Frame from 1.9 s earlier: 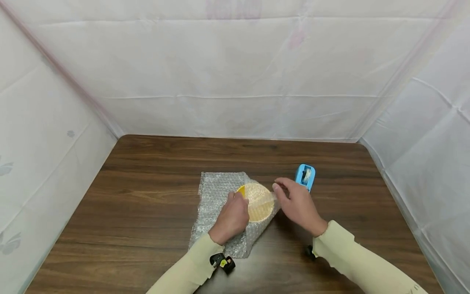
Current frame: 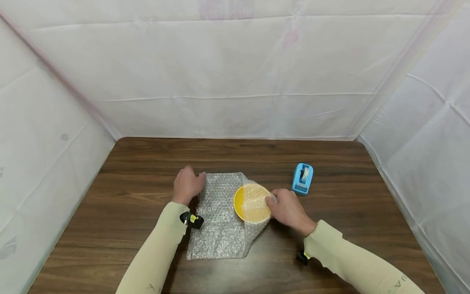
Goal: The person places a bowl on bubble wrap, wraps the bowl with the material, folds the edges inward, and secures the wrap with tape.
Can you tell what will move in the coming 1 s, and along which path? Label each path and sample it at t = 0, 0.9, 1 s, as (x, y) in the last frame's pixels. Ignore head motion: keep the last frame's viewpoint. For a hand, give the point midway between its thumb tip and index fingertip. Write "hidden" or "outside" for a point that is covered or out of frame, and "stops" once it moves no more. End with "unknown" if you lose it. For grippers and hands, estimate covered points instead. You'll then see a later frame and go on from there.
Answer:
left hand: (193, 173) (208, 170) (210, 169)

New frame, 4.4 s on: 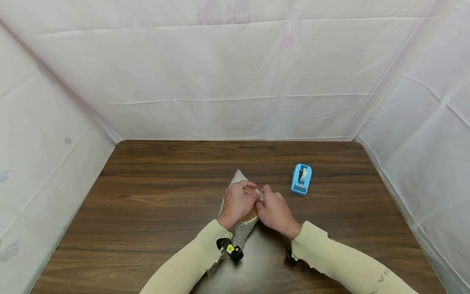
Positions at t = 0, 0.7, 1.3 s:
clear bubble wrap sheet: (247, 220) (246, 219) (245, 210)
yellow bowl: (251, 212) (251, 208) (249, 196)
left hand: (251, 191) (248, 189) (230, 245)
right hand: (253, 201) (253, 197) (258, 190)

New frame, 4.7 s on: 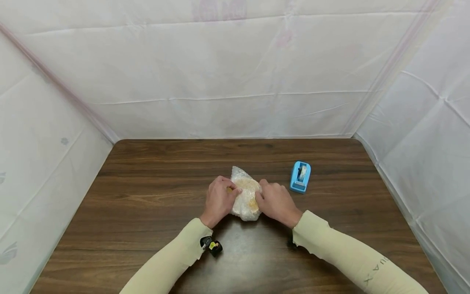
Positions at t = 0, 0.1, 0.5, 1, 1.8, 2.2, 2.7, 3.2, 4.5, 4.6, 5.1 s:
left hand: (233, 192) (233, 192) (234, 191) (234, 190) (231, 190) (231, 190) (232, 188) (231, 190) (229, 207) stops
right hand: (253, 192) (253, 190) (244, 203) (243, 211) (249, 203) (247, 212) stops

